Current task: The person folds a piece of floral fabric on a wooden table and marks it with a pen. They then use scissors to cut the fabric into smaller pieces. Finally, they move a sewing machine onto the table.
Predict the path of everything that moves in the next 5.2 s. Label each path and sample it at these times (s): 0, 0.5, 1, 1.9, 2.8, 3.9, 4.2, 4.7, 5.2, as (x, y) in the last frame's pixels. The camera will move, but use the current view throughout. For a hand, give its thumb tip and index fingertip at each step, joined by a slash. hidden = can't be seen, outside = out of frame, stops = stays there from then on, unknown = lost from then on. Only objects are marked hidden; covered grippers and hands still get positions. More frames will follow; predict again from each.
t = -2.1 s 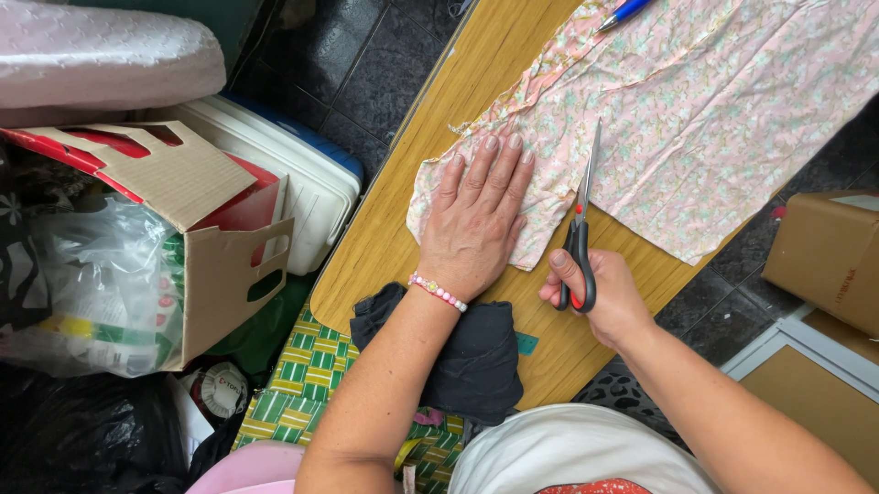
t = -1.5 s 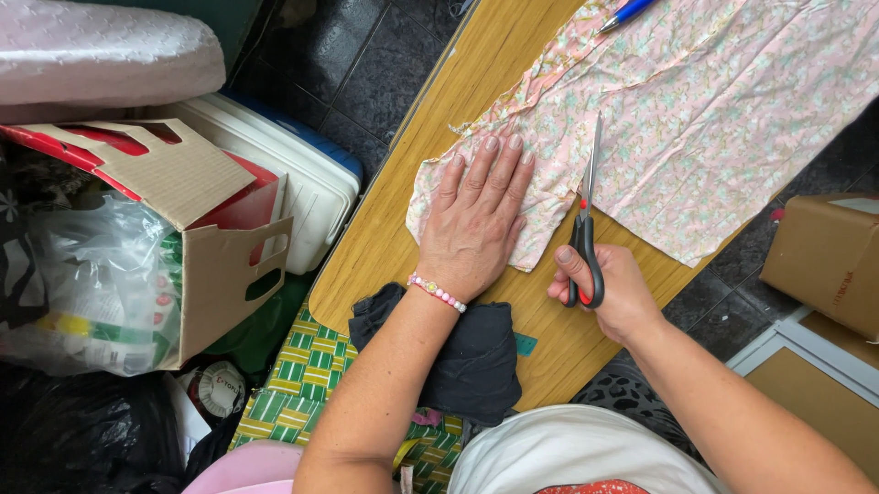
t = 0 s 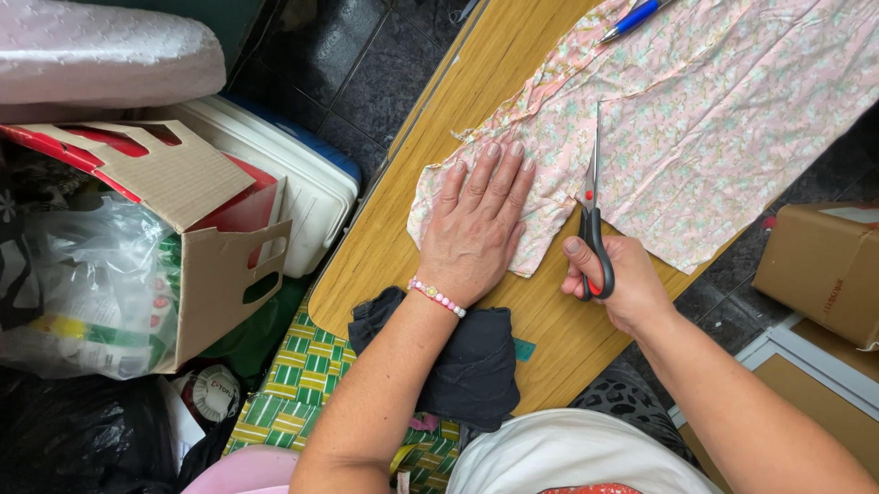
black and red scissors: (591, 206) (594, 197) (597, 188) (611, 335) outside (744, 38) (738, 46) (717, 43) (703, 45)
floral fabric pattern piece: (736, 141) (736, 141) (736, 141) (736, 141) (743, 119) (734, 120) stops
long floral fabric remnant: (554, 104) (554, 104) (554, 104) (545, 93) (576, 56) stops
left hand: (520, 227)/(534, 165) (520, 226)/(534, 164) (520, 227)/(534, 164) (490, 179)/(515, 126) (714, 220)/(700, 143) (725, 206)/(682, 132) (735, 205)/(686, 131) stops
right hand: (564, 235)/(570, 273) (571, 224)/(574, 264) (573, 217)/(578, 257) (602, 384)/(613, 395) outside (798, 73)/(847, 34) (807, 73)/(855, 24) (773, 75)/(828, 25) (758, 76)/(819, 24)

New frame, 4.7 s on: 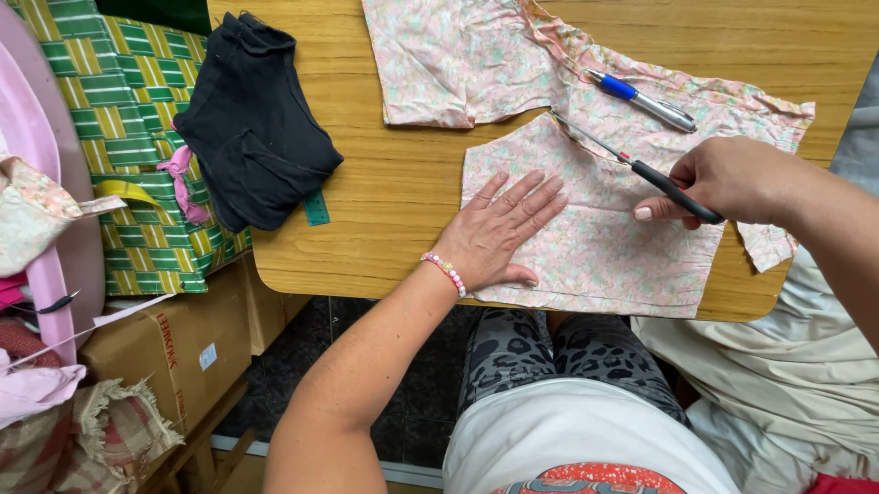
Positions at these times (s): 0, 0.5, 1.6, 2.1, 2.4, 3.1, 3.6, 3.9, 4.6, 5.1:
black and red scissors: (633, 163) (627, 160) (730, 349) (773, 334) (801, 311) (819, 291) (759, 297) (738, 290) (746, 277) (732, 274)
floral fabric pattern piece: (591, 231) (591, 231) (542, 217) (539, 217) (548, 215) (548, 215) (577, 193) stops
left hand: (534, 287)/(564, 200) (537, 288)/(565, 200) (613, 289)/(656, 228) (629, 315)/(668, 232) (643, 330)/(679, 246) (603, 320)/(589, 311) (652, 304)/(664, 302) (659, 303)/(661, 293) stops
right hand: (632, 214)/(681, 224) (627, 212)/(679, 221) (716, 394)/(758, 408) (778, 390)/(820, 387) (806, 370)/(878, 365) (868, 330)/outside (795, 339)/(831, 328) (779, 331)/(808, 321) (793, 321)/(818, 302) (780, 311)/(808, 293)

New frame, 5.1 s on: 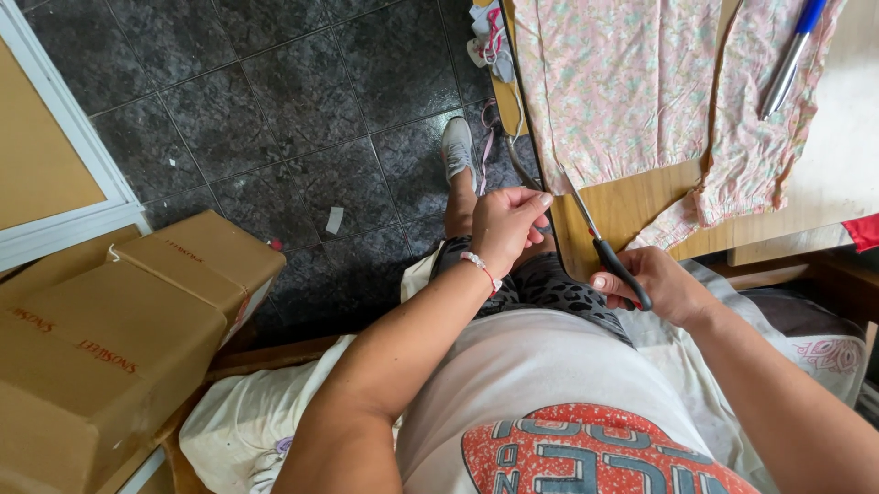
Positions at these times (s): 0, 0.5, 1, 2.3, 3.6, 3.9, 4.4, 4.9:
black and red scissors: (597, 239) (596, 235) (589, 228) (576, 207) (567, 183) (568, 181) (566, 166) (567, 149)
floral fabric pattern piece: (618, 75) (619, 74) (621, 72) (623, 68) (623, 59) (624, 58) (626, 53) (625, 48)
narrow floral fabric strip: hidden hidden hidden (542, 104) (536, 87) (535, 84) (534, 76) (533, 68)
left hand: (548, 197)/(548, 201) (560, 184)/(543, 196) (558, 184)/(542, 194) (560, 184)/(543, 195) stops
right hand: (585, 284)/(604, 296) (581, 282)/(600, 296) (573, 273)/(590, 287) (551, 251)/(569, 271) (540, 221)/(555, 246) (540, 219)/(557, 246) (538, 204)/(553, 230) (541, 187)/(555, 216)

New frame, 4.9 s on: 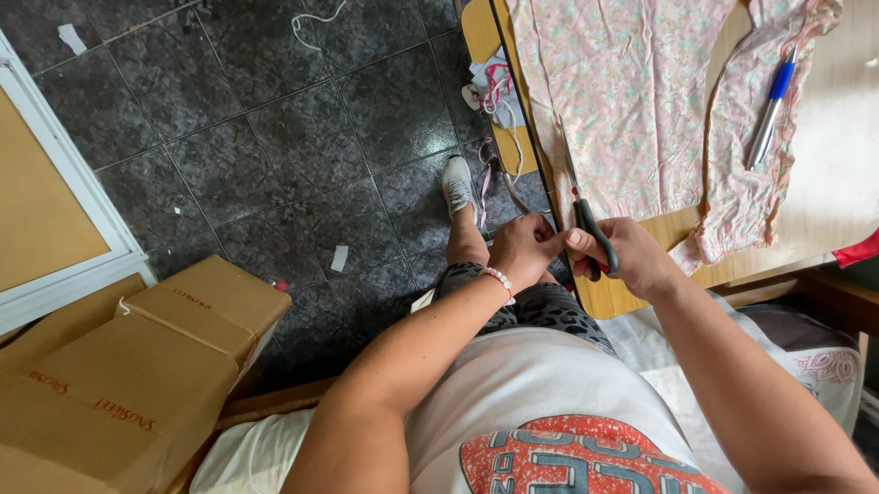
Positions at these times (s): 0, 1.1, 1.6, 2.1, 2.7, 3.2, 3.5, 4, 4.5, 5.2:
black and red scissors: (578, 199) (574, 175) (574, 165) (569, 152) (566, 137) (562, 121) (562, 109) (560, 95) (558, 84) (555, 63)
floral fabric pattern piece: (621, 106) (621, 91) (623, 88) (623, 86) (624, 81) (625, 77) (626, 75) (628, 75) (630, 72) (630, 81)
narrow floral fabric strip: (543, 129) (542, 122) (544, 119) (545, 120) (546, 119) (546, 116) stops
right hand: (558, 234)/(571, 258) (555, 211)/(571, 235) (553, 201)/(571, 227) (551, 188)/(571, 216) (548, 176)/(566, 202) (545, 157)/(565, 186) (544, 142)/(564, 175) (543, 128)/(561, 163) (544, 117)/(563, 153) (538, 93)/(559, 134)

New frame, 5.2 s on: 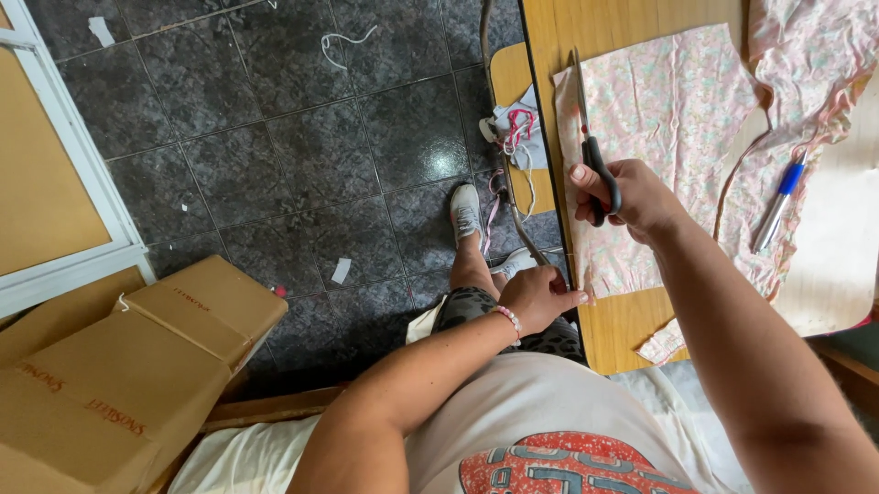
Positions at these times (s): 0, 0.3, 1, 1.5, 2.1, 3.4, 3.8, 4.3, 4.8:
black and red scissors: (586, 140) (587, 139) (783, 291) (718, 293) (628, 369) (780, 278) stops
floral fabric pattern piece: (657, 158) (657, 158) (657, 158) (657, 158) (657, 158) (613, 119) (601, 141) (593, 137) (586, 142)
narrow floral fabric strip: (571, 176) (570, 175) outside outside outside stops
left hand: (585, 293)/(560, 299) (584, 294)/(562, 299) outside/(737, 22) outside (619, 71)/(639, 4) outside outside outside (551, 196)/(645, 188)
right hand: (568, 165)/(583, 202) (567, 168)/(585, 202) (720, 317)/(714, 324) (656, 301)/(643, 333) (574, 385)/(569, 395) (641, 206)/(652, 225) (623, 237)/(641, 247) (616, 249)/(642, 257) (649, 250)/(683, 258)

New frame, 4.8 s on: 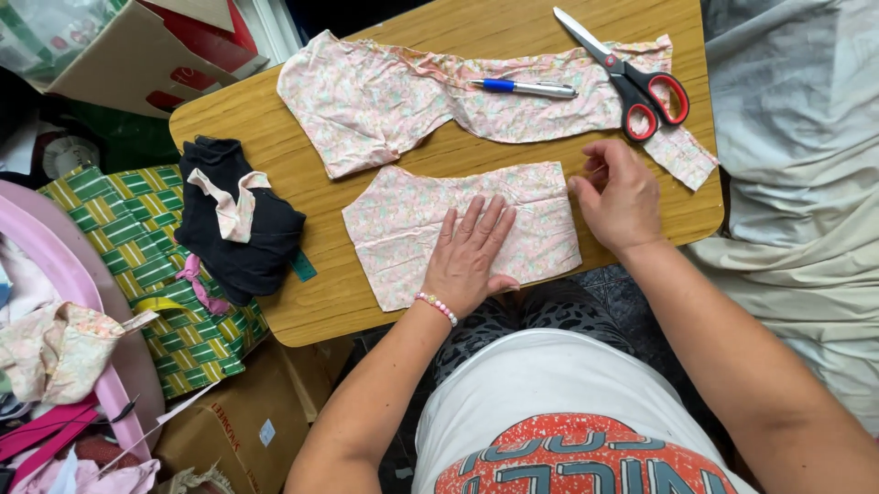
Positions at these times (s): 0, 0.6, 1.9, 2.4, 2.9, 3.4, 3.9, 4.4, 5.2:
blue and silver pen: (523, 88) (555, 84) (571, 78) (592, 84) stops
long floral fabric remnant: (464, 93) (441, 103) (400, 182) (417, 203) (465, 197) (273, 299) (256, 271) (74, 328) (41, 416)
narrow floral fabric strip: (231, 210) (231, 210) (231, 210) (231, 210) (231, 210) (231, 210) (215, 187) (59, 294) (3, 365)
black folded garment: (236, 222) (236, 222) (236, 222) (236, 222) (236, 222) (236, 222) (220, 205) outside outside
left hand: (519, 290)/(513, 211) (386, 140)/(397, 139) (329, 202)/(323, 171) (379, 206)/(375, 176) (433, 221)/(436, 193) (274, 317)/(247, 285) (259, 276)/(248, 261) (37, 376)/(61, 329) (224, 305)/(201, 310)
right hand: (577, 183)/(587, 154) (572, 101)/(566, 81) (556, 98)/(563, 51) (531, 181)/(535, 94) (452, 239)/(403, 185) (311, 273)/(239, 238) (280, 207)/(254, 183) (192, 380)/(119, 384) (543, 212)/(591, 174)

